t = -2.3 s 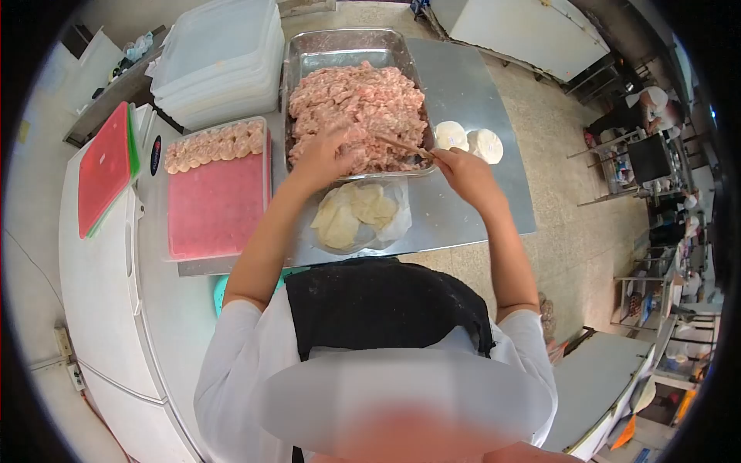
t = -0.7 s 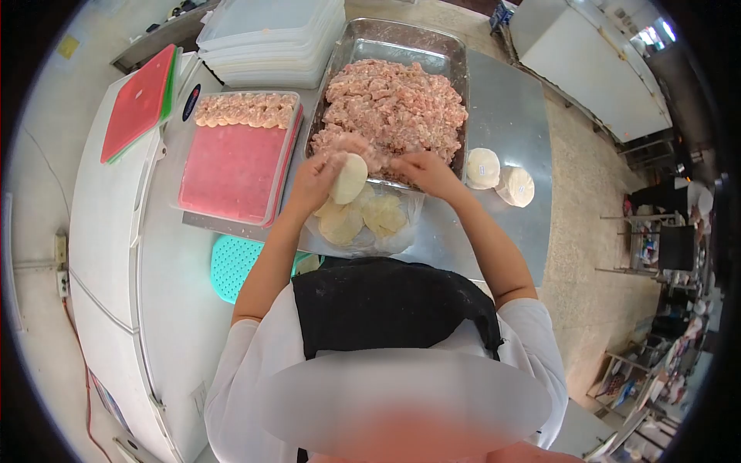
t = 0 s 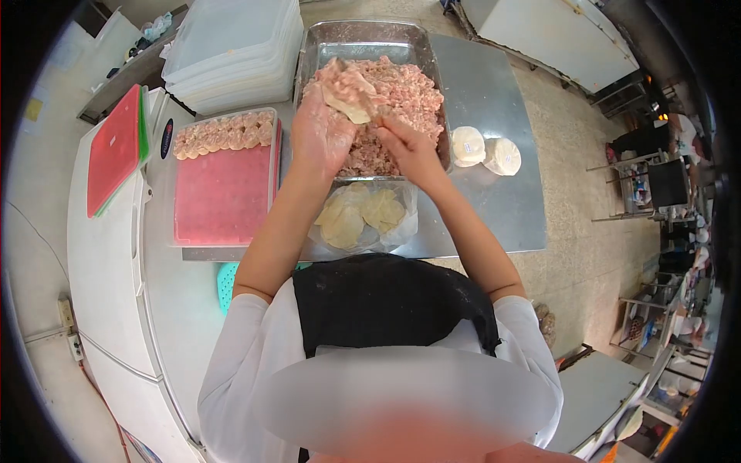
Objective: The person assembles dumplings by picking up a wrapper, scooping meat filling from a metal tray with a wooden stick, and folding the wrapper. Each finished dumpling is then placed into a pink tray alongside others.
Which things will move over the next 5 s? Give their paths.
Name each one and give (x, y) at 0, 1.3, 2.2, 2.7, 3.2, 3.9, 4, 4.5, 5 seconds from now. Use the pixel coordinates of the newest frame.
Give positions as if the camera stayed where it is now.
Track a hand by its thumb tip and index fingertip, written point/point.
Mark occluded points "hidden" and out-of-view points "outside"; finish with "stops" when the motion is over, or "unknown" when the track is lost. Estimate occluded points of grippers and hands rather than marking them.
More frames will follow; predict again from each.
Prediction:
wooden spatula stick: (370, 109) (421, 138) (411, 130) (388, 146) (300, 151) (386, 182) (384, 180) (391, 179) (393, 129)
dumpling wrapper / dumpling: (345, 102) (389, 129) (363, 128) (328, 142) (254, 157) (223, 165) (243, 158) (262, 148) (263, 151)
left hand: (321, 85)/(341, 75) (412, 146)/(410, 123) (385, 143)/(374, 120) (347, 153)/(347, 124) (271, 180)/(265, 151) (224, 177)/(217, 151) (245, 169)/(236, 140) (252, 159)/(248, 125) (271, 181)/(270, 171)
right hand: (379, 132)/(376, 125) (449, 147)/(434, 140) (453, 143)/(444, 131) (426, 170)/(421, 155) (347, 184)/(349, 163) (397, 221)/(396, 211) (397, 223)/(397, 212) (408, 219)/(407, 214) (410, 133)/(421, 138)

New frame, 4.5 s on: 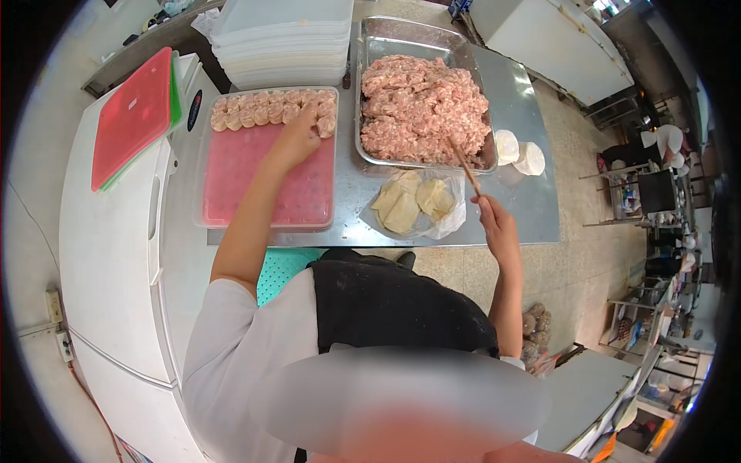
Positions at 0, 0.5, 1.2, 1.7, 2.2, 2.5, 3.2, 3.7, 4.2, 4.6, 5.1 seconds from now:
wooden spatula stick: (464, 167) (455, 124) (451, 152) (435, 155) (426, 144) (432, 144) (460, 137) (459, 138) (465, 132) (461, 116) (478, 131)
dumpling wrapper / dumpling: hidden hidden (427, 203) (409, 204) (417, 183) (431, 175) (450, 167) (443, 169) (416, 128) (442, 107) (451, 110)
left hand: (316, 134)/(316, 99) (355, 155)/(351, 145) (422, 198)/(416, 191) (406, 199)/(402, 188) (408, 172)/(409, 172) (421, 164)/(423, 164) (441, 161)/(441, 161) (432, 166)/(433, 167) (399, 112)/(402, 104) (407, 84)/(438, 83) (434, 84)/(440, 87)
right hand: (481, 203)/(475, 200) (471, 130)/(477, 135) (472, 160)/(472, 160) (460, 161)/(457, 163) (453, 153)/(450, 158) (442, 175)/(435, 178) (460, 171)/(458, 174) (456, 171)/(452, 175) (470, 156)/(458, 162) (482, 148)/(478, 137) (508, 153)/(503, 143)

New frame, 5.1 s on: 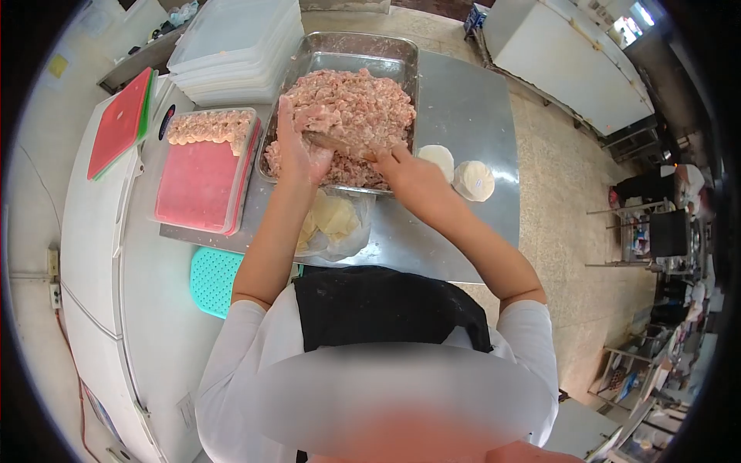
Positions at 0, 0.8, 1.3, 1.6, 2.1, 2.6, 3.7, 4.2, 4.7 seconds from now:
wooden spatula stick: (342, 146) (374, 130) (376, 124) (366, 131) (349, 144) (248, 169) (339, 191) (343, 153) (341, 175)
dumpling wrapper / dumpling: (317, 125) (331, 132) (328, 130) (326, 136) (295, 147) (225, 162) (229, 142) stops
left hand: (281, 102)/(314, 102) (345, 143)/(338, 125) (348, 143)/(341, 100) (347, 150)/(341, 129) (311, 165)/(313, 120) (231, 182)/(234, 151) (230, 147)/(221, 120) (326, 226)/(331, 213) (325, 213)/(325, 206)
right hand: (384, 169)/(384, 158) (403, 145)/(397, 135) (420, 145)/(411, 136) (406, 152)/(400, 142) (393, 176)/(387, 165) (278, 196)/(284, 179) (356, 225)/(356, 229) (361, 155)/(374, 154) (364, 176)/(373, 184)

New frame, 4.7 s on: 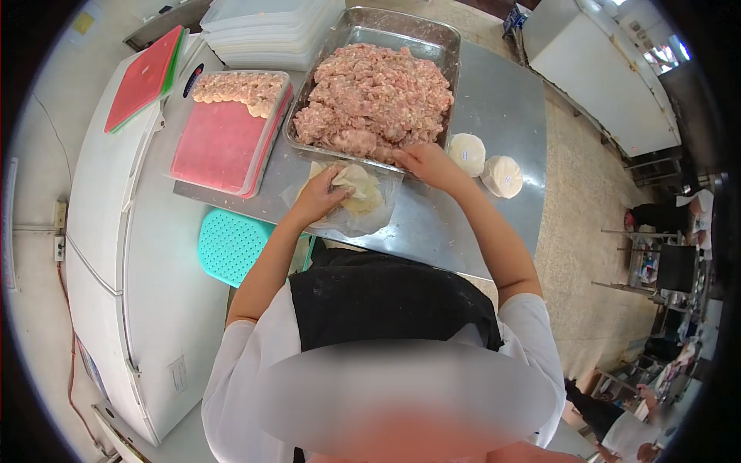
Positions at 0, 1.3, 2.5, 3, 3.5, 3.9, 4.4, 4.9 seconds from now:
wooden spatula stick: (373, 149) (357, 102) (422, 109) (420, 134) (406, 127) (397, 129) (415, 127) (345, 128)
dumpling wrapper / dumpling: (348, 181) (309, 117) (356, 92) (339, 102) (358, 112) (364, 118) (359, 113) (306, 113)
left hand: (351, 186)/(351, 180) (289, 96)/(311, 93) (365, 93)/(365, 73) (359, 116)/(348, 95) (372, 130)/(370, 98) (377, 139)/(372, 109) (366, 126)/(360, 103) (315, 133)/(316, 110)
right hand: (396, 154)/(404, 164) (364, 121)/(372, 112) (453, 121)/(450, 119) (445, 140)/(451, 142) (429, 134)/(424, 134) (433, 143)/(427, 133) (451, 139)/(451, 131) (388, 149)/(393, 136)

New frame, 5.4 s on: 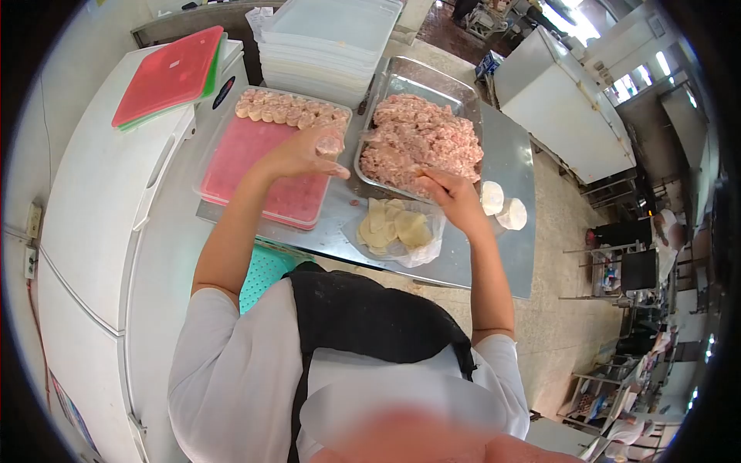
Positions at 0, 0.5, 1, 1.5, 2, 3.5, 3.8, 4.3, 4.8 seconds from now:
wooden spatula stick: (405, 168) (445, 189) (465, 194) (473, 192) (438, 191) (439, 160) (451, 170) (490, 175) (481, 168)
dumpling wrapper / dumpling: (329, 145) (299, 131) stops
dumpling wrapper / dumpling: hidden hidden hidden hidden hidden (416, 145) (420, 150) (468, 153) (426, 151)
left hand: (341, 167)/(337, 137) (299, 140)/(291, 117) (353, 190)/(356, 182) (407, 194)/(407, 184) (421, 232)/(420, 221) (397, 123)/(419, 122) (409, 120)/(425, 124) (479, 166)/(475, 128) (442, 165)/(430, 149)
right hand: (424, 182)/(422, 170) (451, 218)/(444, 215) (484, 194)/(490, 202) (493, 200)/(498, 202) (452, 200)/(455, 203) (453, 188)/(453, 175) (478, 193)/(475, 179) (511, 184)/(497, 183) (501, 186)/(497, 175)

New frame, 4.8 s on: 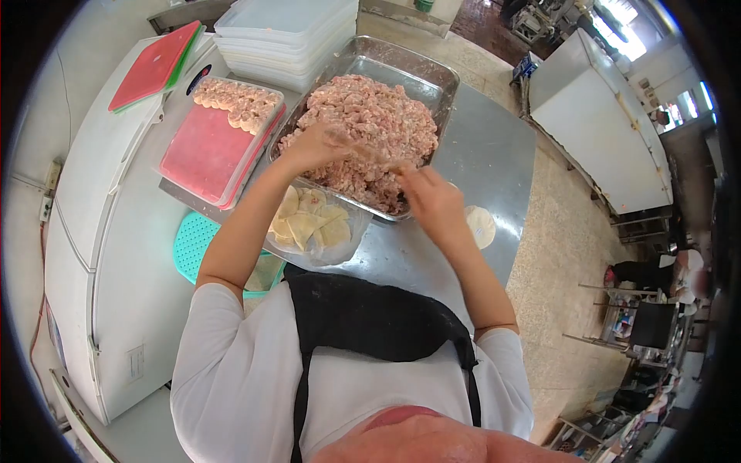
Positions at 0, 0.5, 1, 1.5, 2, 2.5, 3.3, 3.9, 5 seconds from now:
wooden spatula stick: (373, 156) (326, 165) (350, 155) (225, 144) (312, 188) (304, 173) (326, 171) (379, 169) (359, 165)
dumpling wrapper / dumpling: (336, 137) (312, 149) (262, 129) (233, 126) (212, 119) (223, 115) stops
left hand: (347, 152)/(341, 134) (315, 177)/(336, 147) (257, 153)/(268, 114) (220, 149)/(237, 119) (210, 126)/(211, 106) (220, 121)/(218, 93) (243, 151)/(257, 147) (333, 156)/(341, 147) (279, 145)/(284, 136)
right hand: (403, 183)/(402, 167) (369, 200)/(369, 187) (364, 176)/(372, 172) (237, 180)/(249, 163) (306, 218)/(313, 211) (304, 207)/(310, 215) (344, 183)/(352, 185) (394, 175)/(405, 182) (386, 167)/(398, 169)

